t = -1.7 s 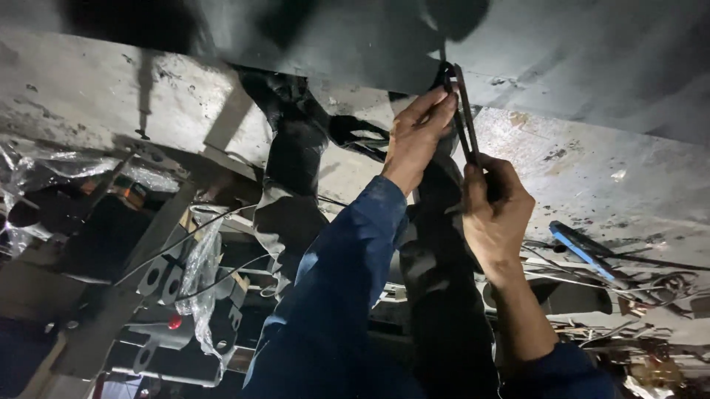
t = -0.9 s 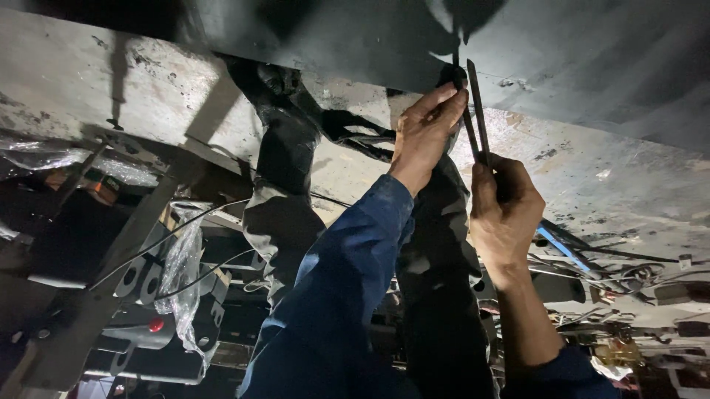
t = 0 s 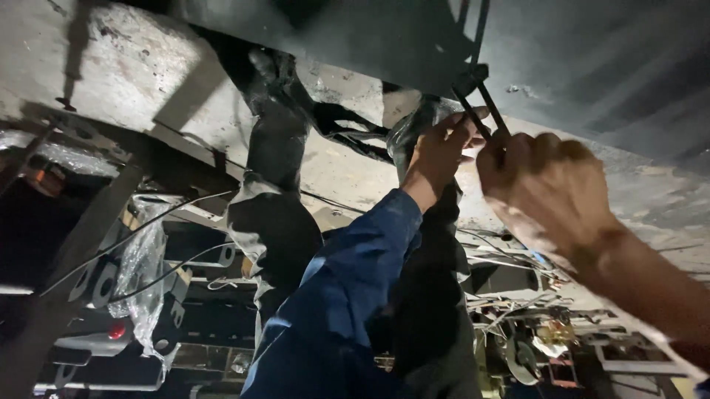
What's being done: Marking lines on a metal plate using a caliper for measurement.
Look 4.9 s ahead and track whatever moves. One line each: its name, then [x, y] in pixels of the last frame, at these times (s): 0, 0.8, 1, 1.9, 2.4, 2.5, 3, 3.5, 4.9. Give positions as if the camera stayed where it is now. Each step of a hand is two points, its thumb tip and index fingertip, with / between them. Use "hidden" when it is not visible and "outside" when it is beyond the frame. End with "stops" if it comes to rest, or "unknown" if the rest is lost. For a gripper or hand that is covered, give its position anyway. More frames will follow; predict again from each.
dark metal divider caliper: [488, 126] [497, 135] [498, 129] [581, 71] [634, 10] [634, 8] [636, 3] [638, 4] outside
left hand: [471, 121]/[476, 116] [490, 107]/[495, 125] [490, 104]/[495, 125] [545, 41]/[549, 23] outside outside outside outside outside/[637, 24]
right hand: [502, 202]/[537, 211] [493, 159]/[526, 135] [492, 165]/[510, 127] [579, 116]/[561, 127] [641, 47]/[619, 37] [644, 48]/[620, 38] [646, 42]/[626, 29] [650, 39]/[628, 31] outside

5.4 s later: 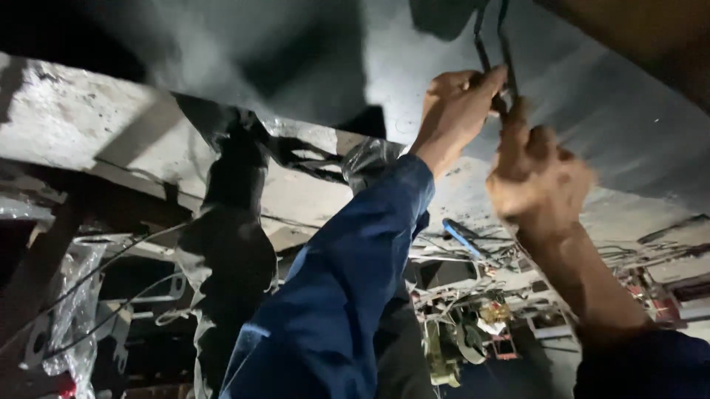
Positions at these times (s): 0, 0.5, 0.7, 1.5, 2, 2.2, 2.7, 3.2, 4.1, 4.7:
dark metal divider caliper: [506, 93] [511, 87] [507, 90] [582, 266] [635, 196] [643, 174] [643, 156] [653, 155] stops
left hand: [502, 67]/[504, 88] [332, 224]/[344, 231] [320, 224]/[334, 222] [607, 253]/[586, 248] [645, 172]/[626, 170] [657, 146]/[633, 146] [651, 125]/[622, 123] [656, 122]/[626, 122] [663, 123]/[629, 123] [665, 124]/[628, 122]
right hand: [509, 129]/[525, 92] [544, 91]/[515, 98] [521, 99]/[503, 108] [574, 288]/[568, 285] [644, 221]/[638, 208] [650, 201]/[642, 191] [660, 184]/[649, 177] [676, 182]/[666, 176] [683, 184]/[677, 175] [680, 181]/[669, 174]

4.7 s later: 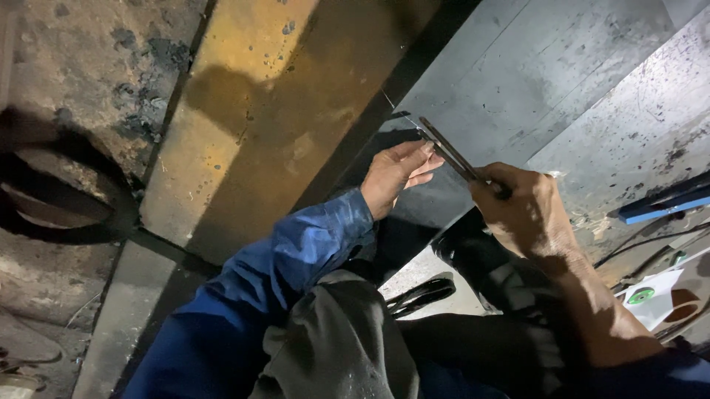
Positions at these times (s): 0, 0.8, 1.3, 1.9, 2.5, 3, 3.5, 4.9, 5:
dark metal divider caliper: [460, 163] [442, 144] [427, 131] [451, 164] [431, 166] [425, 143] [438, 167] [428, 141] [434, 141]
left hand: [426, 147]/[436, 146] [424, 152]/[434, 161] [425, 149]/[441, 156] [430, 142]/[442, 165] [416, 150]/[421, 171] [390, 151]/[404, 163] [395, 148]/[408, 164] [418, 143]/[429, 150] [422, 142]/[430, 153]
right hand: [476, 187]/[477, 176] [476, 171]/[481, 156] [456, 152]/[468, 140] [476, 172]/[471, 169] [440, 199]/[450, 171] [442, 148]/[429, 168] [461, 197]/[450, 198] [458, 179]/[449, 151] [464, 186]/[469, 167]

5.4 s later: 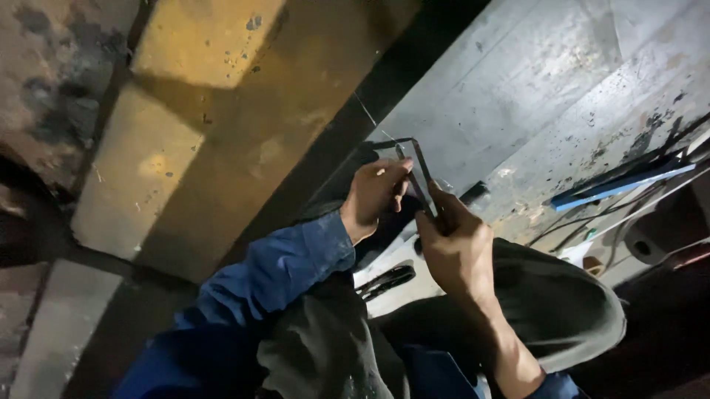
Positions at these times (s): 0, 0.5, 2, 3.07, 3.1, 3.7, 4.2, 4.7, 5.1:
dark metal divider caliper: [425, 188] [462, 245] [477, 229] [480, 205] [482, 206] [470, 214] [472, 205] [553, 267] [628, 243]
left hand: [407, 164]/[406, 179] [451, 222]/[444, 226] [455, 206]/[456, 202] [462, 203]/[469, 217] [463, 203]/[471, 219] [459, 199]/[459, 215] [428, 187]/[432, 203] [381, 149]/[388, 151] [378, 205]/[376, 178]
right hand: [425, 213]/[434, 187] [463, 286]/[477, 260] [492, 252]/[491, 236] [498, 228]/[498, 219] [499, 229]/[497, 215] [488, 251]/[492, 223] [489, 225]/[472, 225] [551, 289]/[545, 284] [631, 277]/[621, 257]

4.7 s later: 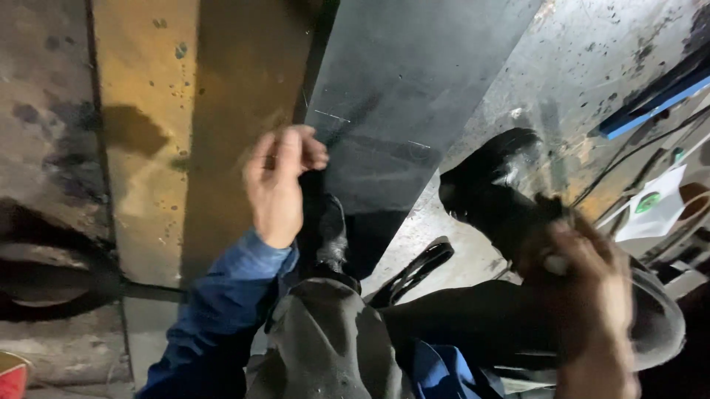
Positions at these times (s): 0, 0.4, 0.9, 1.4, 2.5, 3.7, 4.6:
dark metal divider caliper: [548, 213] [624, 159] [649, 66] outside outside outside outside
left hand: [290, 134]/[309, 134] [328, 192]/[312, 165] [335, 186]/[298, 162] [274, 197]/[244, 187] outside outside outside
right hand: [549, 241]/[544, 235] [637, 203]/[623, 180] [686, 132]/[656, 94] outside outside outside outside

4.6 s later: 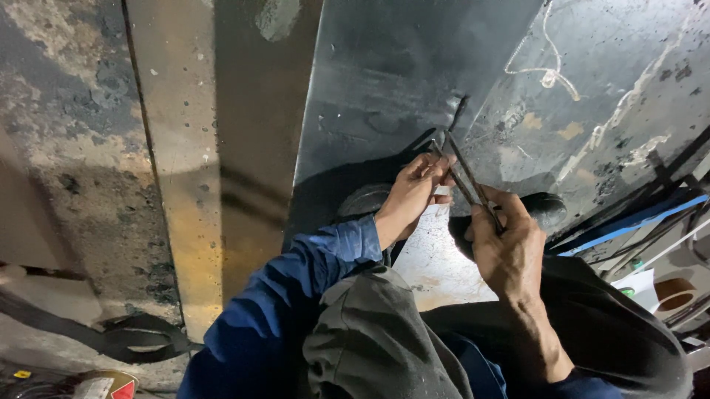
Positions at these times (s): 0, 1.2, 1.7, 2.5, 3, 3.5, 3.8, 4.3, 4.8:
dark metal divider caliper: [470, 185] [461, 153] [457, 171] [438, 163] [453, 162] [435, 151] [441, 171] [373, 159] [378, 160]
left hand: [445, 164]/[447, 168] [434, 156]/[455, 163] [440, 156]/[451, 171] [418, 147]/[432, 164] [388, 136]/[400, 156] [374, 138]/[387, 157] [367, 144]/[384, 160] [341, 144]/[364, 143] [341, 136]/[360, 131]
right hand: [479, 210]/[483, 190] [496, 212]/[529, 173] [465, 194]/[468, 185] [447, 175]/[447, 180] [478, 188]/[477, 177] [448, 199]/[453, 185] [460, 216]/[457, 191] [387, 198]/[389, 177] [389, 189]/[390, 171]

